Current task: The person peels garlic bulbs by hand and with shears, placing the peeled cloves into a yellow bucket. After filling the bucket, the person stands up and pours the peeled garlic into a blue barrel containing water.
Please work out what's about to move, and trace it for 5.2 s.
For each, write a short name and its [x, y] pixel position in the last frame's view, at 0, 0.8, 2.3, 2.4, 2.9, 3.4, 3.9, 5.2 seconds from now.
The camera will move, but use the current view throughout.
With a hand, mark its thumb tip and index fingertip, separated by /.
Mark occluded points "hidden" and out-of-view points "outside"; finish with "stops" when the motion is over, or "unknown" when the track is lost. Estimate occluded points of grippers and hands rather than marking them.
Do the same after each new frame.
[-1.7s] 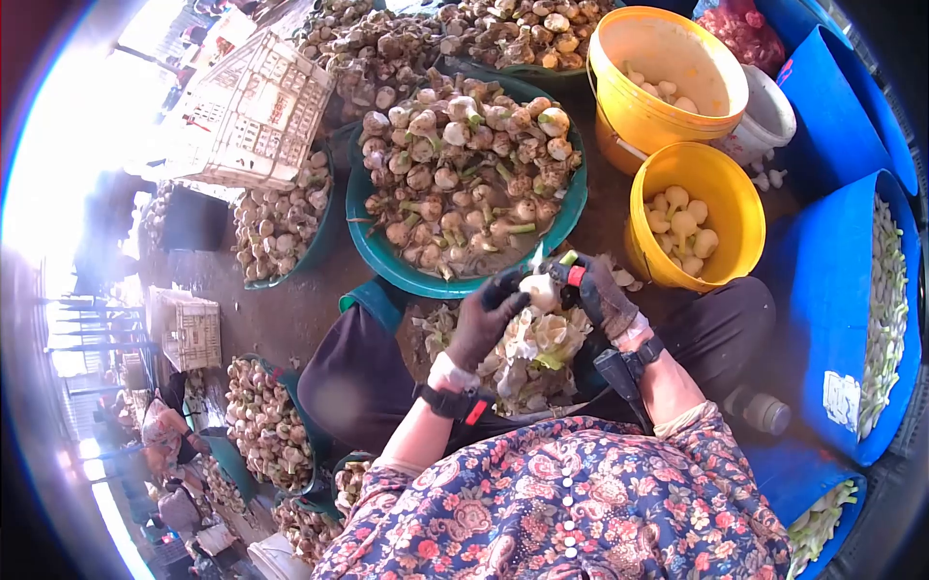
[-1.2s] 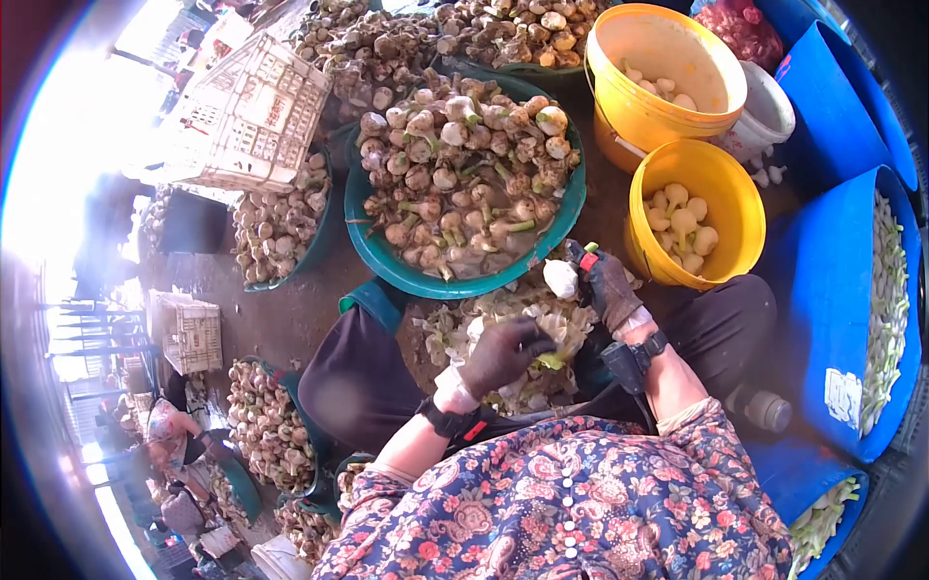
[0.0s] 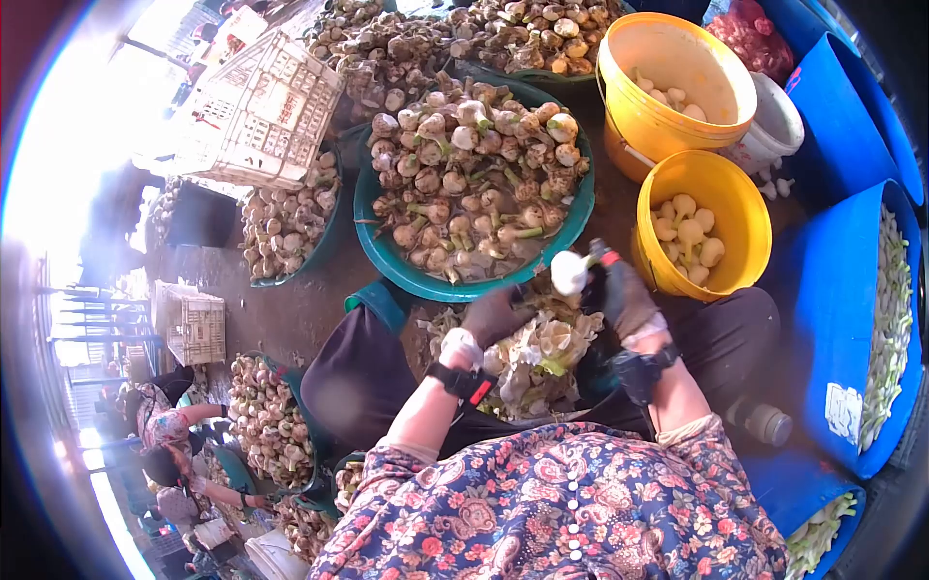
small shears with red-marked handle: [605, 257] [584, 263] [554, 319] [547, 285] [584, 272] [572, 275] [639, 193] [562, 300]
garlic bulb: hidden [509, 257] [528, 295] [527, 294] [560, 274] [541, 286] [609, 173] hidden
left hand: [531, 304]/[520, 292] [527, 258]/[511, 247] [518, 307]/[515, 280] [520, 289]/[523, 287] [452, 336]/[465, 331] [525, 287]/[531, 286] [480, 271]/[487, 250] [547, 314]/[520, 273]
right hand: [599, 247]/[586, 263] [577, 245]/[564, 264] [542, 306]/[539, 278] [540, 312]/[534, 296] [572, 267]/[558, 273] [562, 266]/[548, 271] [649, 184]/[618, 184] [543, 295]/[532, 309]

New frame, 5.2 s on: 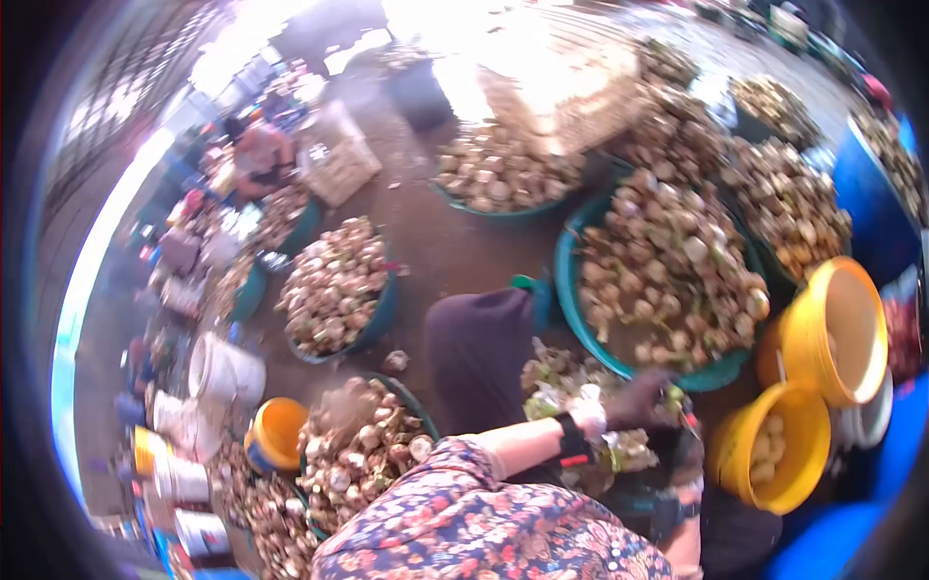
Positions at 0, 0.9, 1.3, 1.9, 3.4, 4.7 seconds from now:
small shears with red-marked handle: [688, 423] [663, 426] [712, 416] [694, 415] [735, 414] [686, 414]
garlic bulb: [672, 402] [658, 397] [690, 403] [677, 397] [843, 309] hidden
left hand: [672, 424]/[680, 382] [658, 384]/[659, 386] [617, 448]/[626, 432] [658, 394]/[667, 380] [689, 372]/[674, 358] [640, 433]/[664, 394]
right hand: [684, 411]/[661, 412] [663, 416]/[671, 400] [712, 403]/[699, 410] [698, 402]/[684, 404] [736, 405]/[723, 401] [658, 427]/[661, 410]

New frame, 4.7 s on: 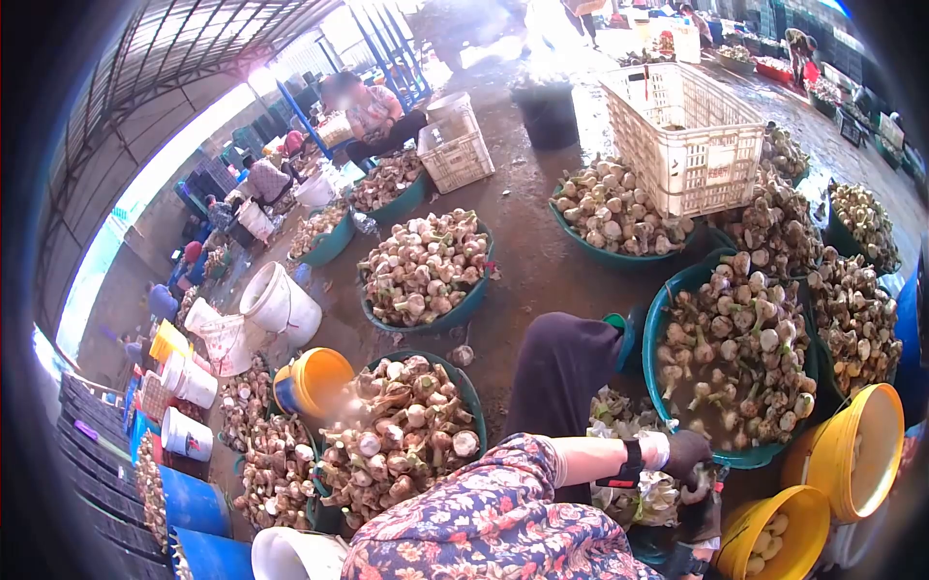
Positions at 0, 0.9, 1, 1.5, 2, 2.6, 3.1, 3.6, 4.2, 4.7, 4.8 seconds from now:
small shears with red-marked handle: [717, 484] [694, 491] [679, 488] [739, 484] [731, 481] [727, 488] [732, 474] [728, 479] [716, 477] [713, 477] [732, 482]
garlic bulb: [697, 481] [701, 445] [696, 444] [727, 464] [722, 471] [712, 472] hidden hidden hidden hidden hidden
garlic bulb: hidden hidden hidden hidden hidden hidden [687, 419] [708, 456] [698, 459] [700, 446] [708, 462]
left hand: [678, 488]/[708, 459] [698, 433]/[705, 437] [692, 437]/[695, 440] [658, 486]/[667, 470] [710, 472]/[708, 473] [679, 397]/[688, 378] [701, 426]/[696, 419] [715, 481]/[724, 457] [703, 473]/[705, 462] [701, 448]/[712, 437] [709, 440]/[707, 445]
right hand: [690, 489]/[697, 475] [690, 484]/[717, 454] [679, 482]/[703, 454] [731, 477]/[730, 463] [732, 470]/[726, 464] [730, 476]/[718, 467] [739, 462]/[730, 461] [734, 468]/[719, 474] [718, 469]/[714, 462] [717, 469]/[730, 457] [740, 469]/[736, 467]

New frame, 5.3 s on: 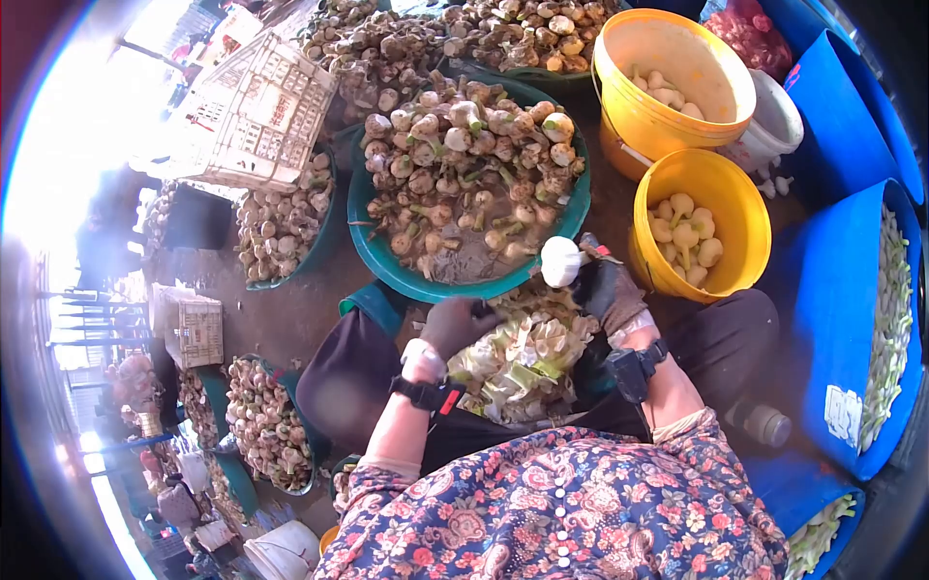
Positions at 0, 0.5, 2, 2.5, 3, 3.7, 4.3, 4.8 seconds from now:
small shears with red-marked handle: [597, 249] [585, 249] [548, 307] [560, 278] [603, 238] [534, 288] [563, 285] [555, 284]
garlic bulb: [560, 261] [712, 213] hidden hidden hidden hidden hidden hidden
garlic bulb: hidden [524, 241] [516, 291] [533, 303] [567, 250] hidden hidden hidden
garlic bulb: hidden hidden hidden hidden hidden [522, 299] [532, 287] [544, 296]
left hand: [500, 322]/[486, 314] [538, 244]/[533, 231] [503, 294]/[513, 285] [499, 307]/[506, 310] [466, 321]/[450, 298] [531, 297]/[530, 297] [553, 311]/[537, 276] [531, 301]/[530, 291]
right hand: [589, 237]/[578, 244] [576, 238]/[567, 253] [532, 306]/[523, 275] [549, 276]/[534, 282] [594, 227]/[583, 231] [523, 286]/[534, 280] [548, 291]/[529, 291] [544, 279]/[538, 289]

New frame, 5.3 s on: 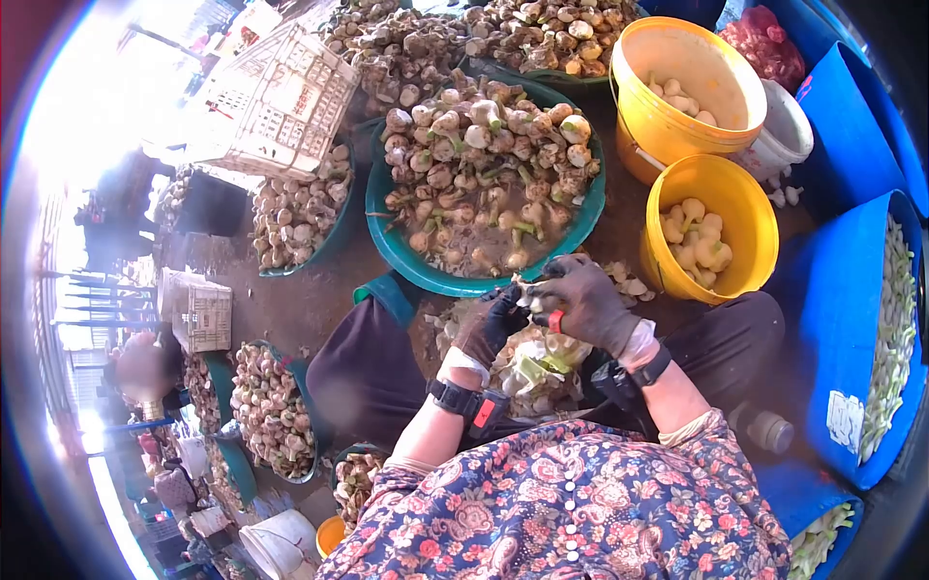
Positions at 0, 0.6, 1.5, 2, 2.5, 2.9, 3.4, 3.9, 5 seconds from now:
small shears with red-marked handle: [553, 319] [594, 260] [560, 259] [582, 265] [567, 280] [568, 295] [599, 255] [592, 256] [567, 265]
garlic bulb: [534, 297] [567, 261] hidden hidden hidden hidden hidden hidden hidden
garlic bulb: hidden hidden [549, 279] [546, 273] [557, 297] [525, 276] [573, 271] [564, 265] [724, 229]
left hand: [520, 296]/[523, 286] [514, 351]/[501, 341] [563, 287]/[550, 259] [561, 302]/[546, 272] [547, 299]/[546, 290] [519, 287]/[529, 279] [511, 324]/[521, 327] [566, 275]/[548, 285] [561, 286]/[550, 256]
right hand: [548, 304]/[538, 287] [581, 255]/[575, 265] [551, 248]/[566, 262] [574, 254]/[561, 267] [561, 277]/[550, 279] [551, 296]/[538, 273] [586, 248]/[579, 257] [587, 243]/[576, 252] [558, 255]/[569, 269]

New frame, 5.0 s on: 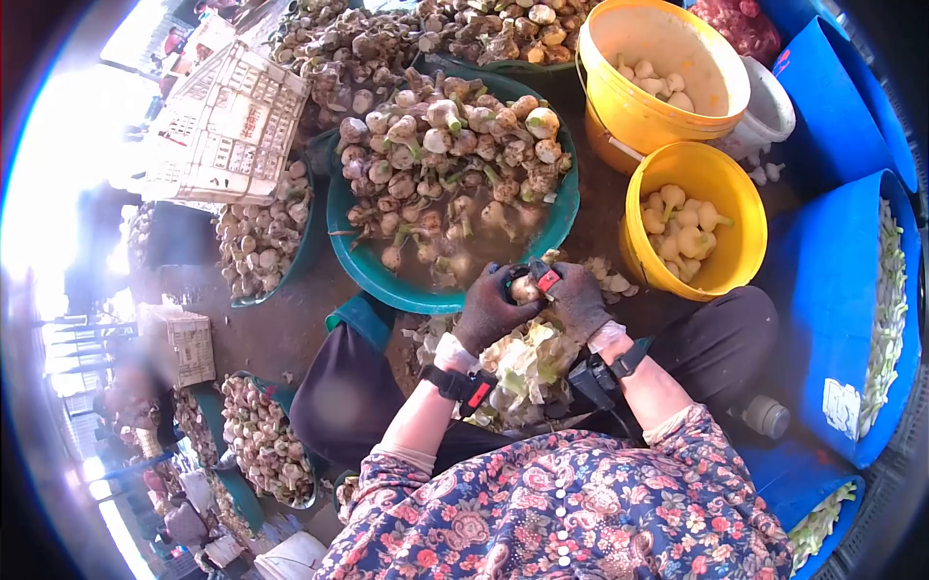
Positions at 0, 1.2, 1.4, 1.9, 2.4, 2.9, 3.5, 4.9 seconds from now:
small shears with red-marked handle: [544, 277] [558, 306] [535, 328] [577, 260] [627, 205] [536, 302] [546, 299] [577, 282]
garlic bulb: [525, 289] [521, 310] [504, 306] [550, 272] [672, 13] hidden hidden hidden
garlic bulb: hidden hidden hidden hidden hidden [518, 303] [527, 315] [548, 293]
left hand: [540, 303]/[525, 269] [505, 312]/[515, 296] [504, 319]/[507, 308] [504, 390]/[497, 363] [493, 266]/[470, 266] [542, 320]/[525, 291] [540, 331]/[527, 290] [507, 311]/[478, 280]
right hand: [534, 269]/[546, 280] [535, 311]/[515, 294] [528, 315]/[516, 301] [569, 250]/[561, 261] [605, 191]/[575, 199] [530, 298]/[537, 294] [536, 296]/[532, 309] [551, 290]/[530, 285]

